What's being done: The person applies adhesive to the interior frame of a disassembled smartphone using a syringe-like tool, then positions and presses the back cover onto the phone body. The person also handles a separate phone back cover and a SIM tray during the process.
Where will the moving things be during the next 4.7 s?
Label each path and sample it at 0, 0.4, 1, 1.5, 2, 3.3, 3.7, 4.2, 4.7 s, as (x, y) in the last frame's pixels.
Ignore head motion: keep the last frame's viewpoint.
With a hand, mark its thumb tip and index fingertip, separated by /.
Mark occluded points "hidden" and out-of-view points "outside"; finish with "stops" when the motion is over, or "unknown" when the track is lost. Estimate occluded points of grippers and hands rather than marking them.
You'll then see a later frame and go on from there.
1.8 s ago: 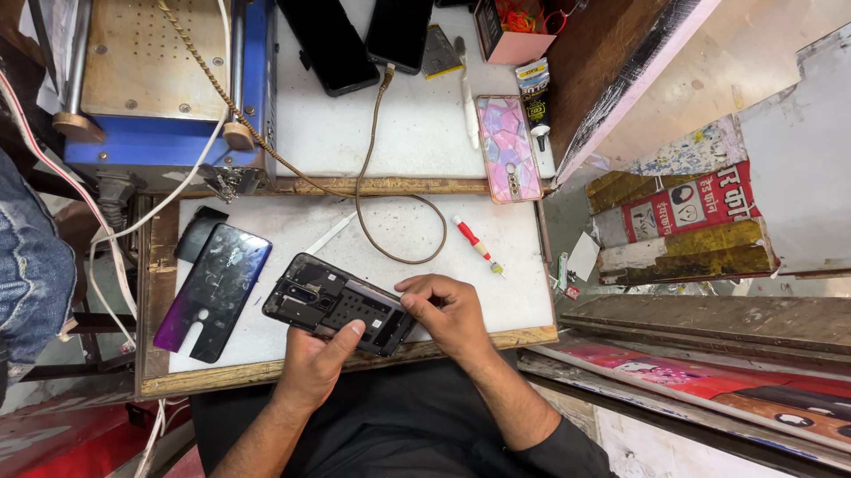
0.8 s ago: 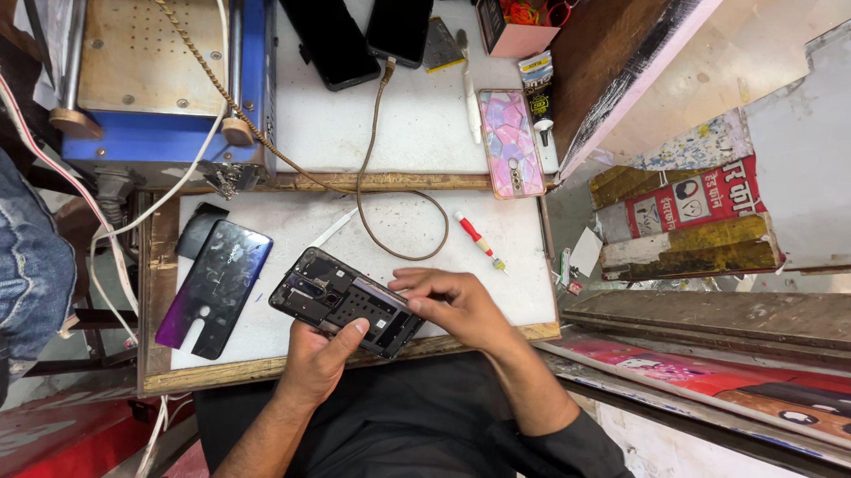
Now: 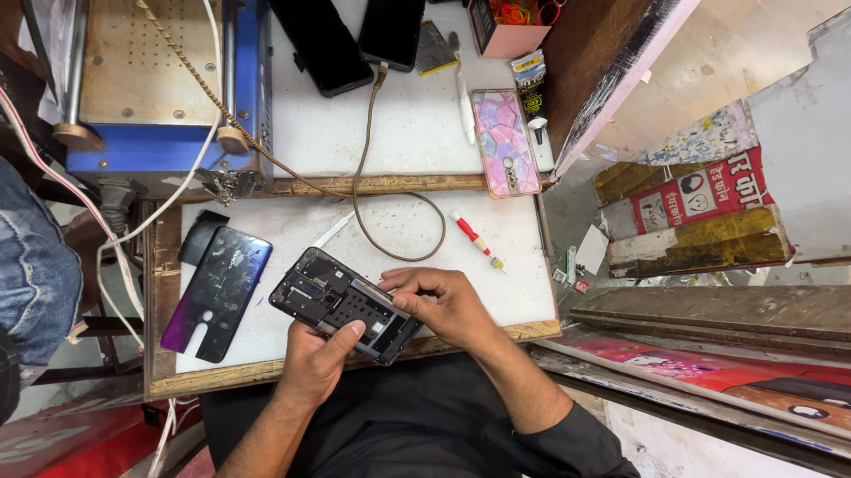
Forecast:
black smartphone without back cover: (346, 305) (333, 300) (333, 306) (332, 307) (322, 304) (328, 306) (329, 310) (330, 308) (324, 305)
left hand: (356, 327)/(360, 307) (341, 315)/(336, 292) (345, 317)/(341, 294) (344, 319)/(339, 298) (334, 317)/(326, 294) (338, 312)/(333, 289) stops
right hand: (396, 303)/(389, 295) (415, 323)/(395, 304) (391, 331)/(378, 311) (395, 329)/(381, 316) (434, 423)/(421, 429) (383, 343)/(367, 310) (369, 323)/(363, 308) (368, 315)/(361, 302) (361, 303)/(364, 304)

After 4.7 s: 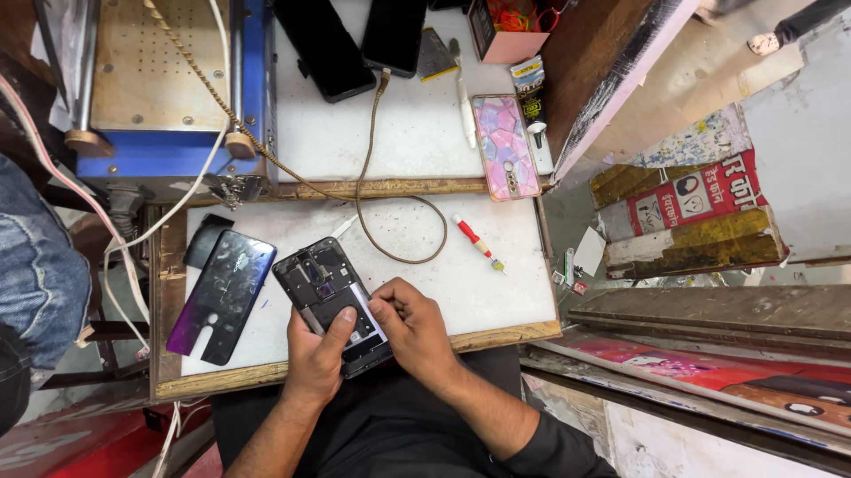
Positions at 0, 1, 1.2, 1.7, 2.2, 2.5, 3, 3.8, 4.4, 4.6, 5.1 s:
black smartphone without back cover: (334, 305) (338, 305) (342, 306) (337, 307) (340, 309) (344, 311) (348, 310) (356, 320) (361, 318) stops
left hand: (349, 312)/(340, 291) (349, 311)/(341, 291) (356, 313)/(347, 292) (348, 313)/(343, 294) (352, 316)/(348, 298) (356, 319)/(352, 303) (359, 319)/(355, 298) (370, 328)/(369, 303) (370, 326)/(370, 302) (376, 327)/(377, 304) (374, 327)/(378, 303)
right hand: (371, 304)/(373, 306) (396, 352)/(375, 307) (378, 319)/(377, 305) (395, 355)/(370, 303) (399, 348)/(374, 302) (403, 315)/(377, 303) (430, 289)/(422, 290) (395, 318)/(382, 289) (404, 329)/(390, 293) (396, 290)/(389, 294) (398, 314)/(384, 246)

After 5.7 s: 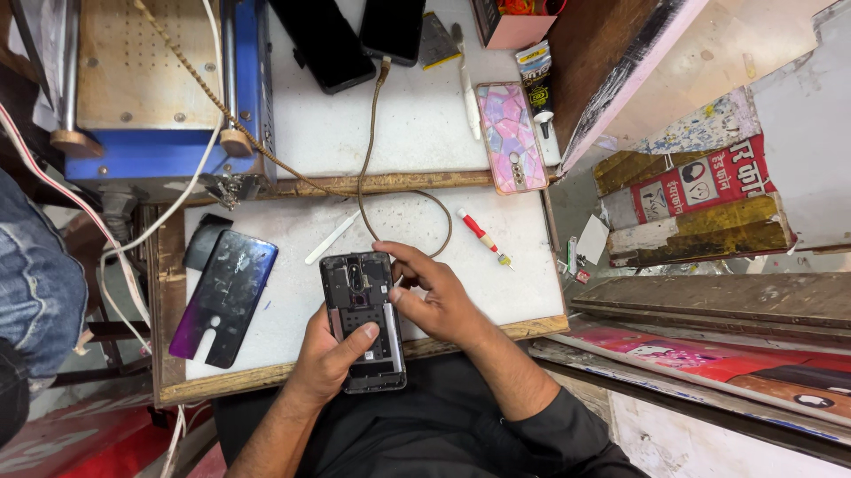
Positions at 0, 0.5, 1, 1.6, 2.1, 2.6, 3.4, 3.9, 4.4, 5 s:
right hand: (388, 296)/(375, 244) (386, 286)/(376, 245) (391, 284)/(374, 244) (387, 261)/(375, 245) (392, 304)/(371, 240) (392, 251)/(381, 253) (402, 290)/(381, 251) (402, 268)/(376, 252) (393, 264)/(368, 252) (396, 259)/(375, 251)

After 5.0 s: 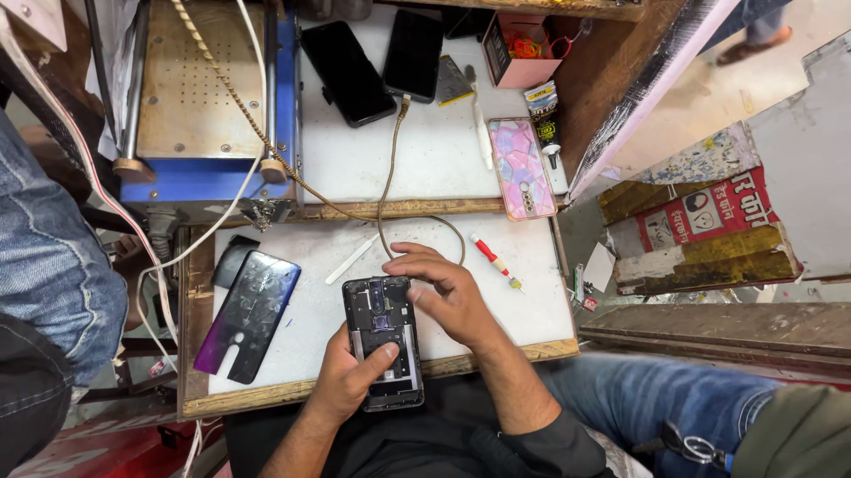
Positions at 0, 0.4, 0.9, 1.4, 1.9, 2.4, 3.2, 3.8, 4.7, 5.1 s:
black smartphone without back cover: (383, 343) (386, 343) (383, 341) (387, 344) (384, 343) (374, 336) (363, 336) (354, 333) (246, 376) (248, 372)
left hand: (392, 348)/(394, 324) (395, 348)/(396, 325) (393, 346)/(392, 324) (397, 351)/(396, 327) (394, 348)/(394, 325) (384, 342)/(382, 317) (371, 342)/(368, 320) (363, 337)/(357, 318) (256, 384)/(258, 356) (260, 381)/(262, 354)
right hand: (416, 284)/(397, 275) (403, 269)/(402, 277) (435, 286)/(451, 284) (415, 282)/(419, 281) (418, 305)/(416, 283) (419, 370)/(409, 337) (421, 347)/(415, 359) (427, 355)/(412, 355) (398, 412)/(381, 359) (382, 420)/(363, 356)

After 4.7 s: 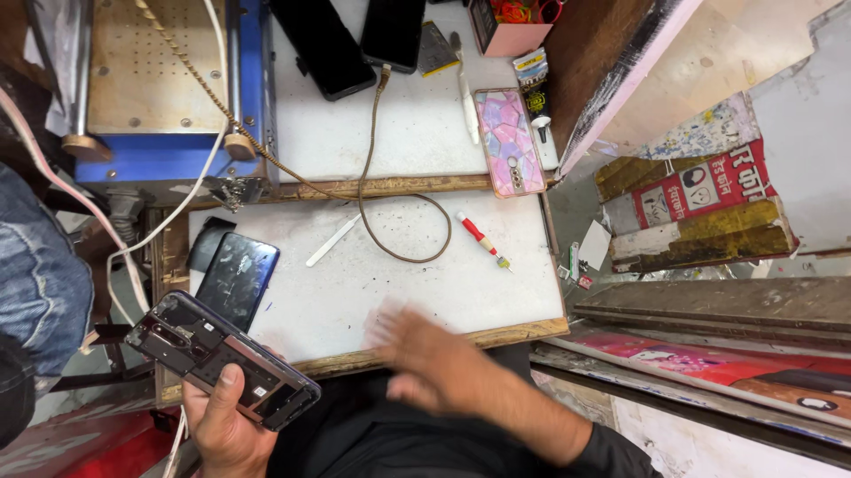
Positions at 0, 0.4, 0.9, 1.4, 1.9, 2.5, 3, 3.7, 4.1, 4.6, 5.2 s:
black smartphone without back cover: (223, 360) (225, 356) (227, 349) (374, 281) (401, 264) (402, 268) (402, 272) (399, 282) stops
left hand: (234, 368)/(237, 340) (238, 365)/(240, 337) (261, 359)/(249, 332) (369, 296)/(359, 283) (415, 312)/(389, 262) (420, 316)/(394, 266) (411, 331)/(389, 279) (361, 355)/(355, 329) (373, 357)/(368, 331) stops
right hand: (382, 396)/(365, 343) (367, 404)/(347, 339) (396, 415)/(393, 368) (412, 344)/(415, 280) (425, 271)/(388, 241) (425, 273)/(398, 234) (438, 262)/(382, 243) (436, 264)/(377, 252) stops

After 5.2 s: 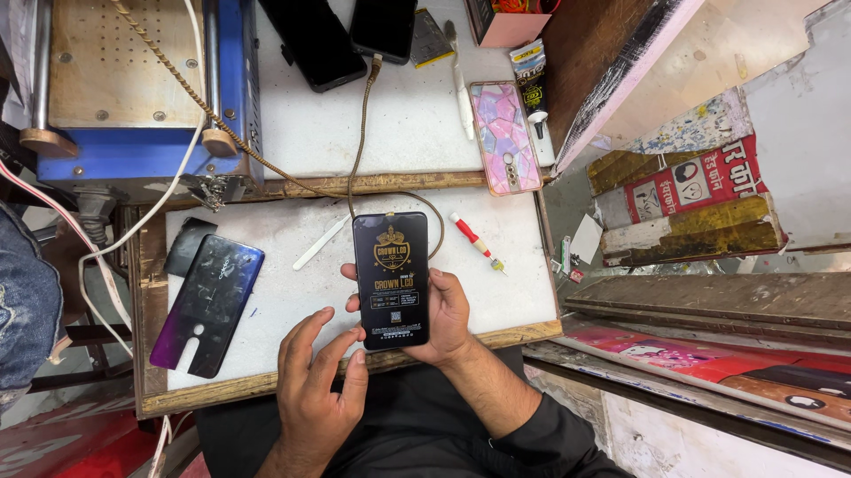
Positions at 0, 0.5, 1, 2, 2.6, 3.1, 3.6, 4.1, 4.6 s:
left hand: (362, 355)/(355, 333) (361, 356)/(356, 334) (366, 356)/(358, 330) (385, 370)/(375, 339) (425, 300)/(405, 241) (386, 356)/(378, 324) (413, 378)/(406, 342) (421, 307)/(407, 250) (411, 362)/(384, 318)
right hand: (431, 265)/(368, 248) (429, 266)/(366, 253) (433, 261)/(366, 247) (435, 262)/(365, 250) (431, 275)/(373, 269) (434, 269)/(360, 257) (436, 266)/(363, 254) (431, 267)/(373, 262) (429, 268)/(376, 239)

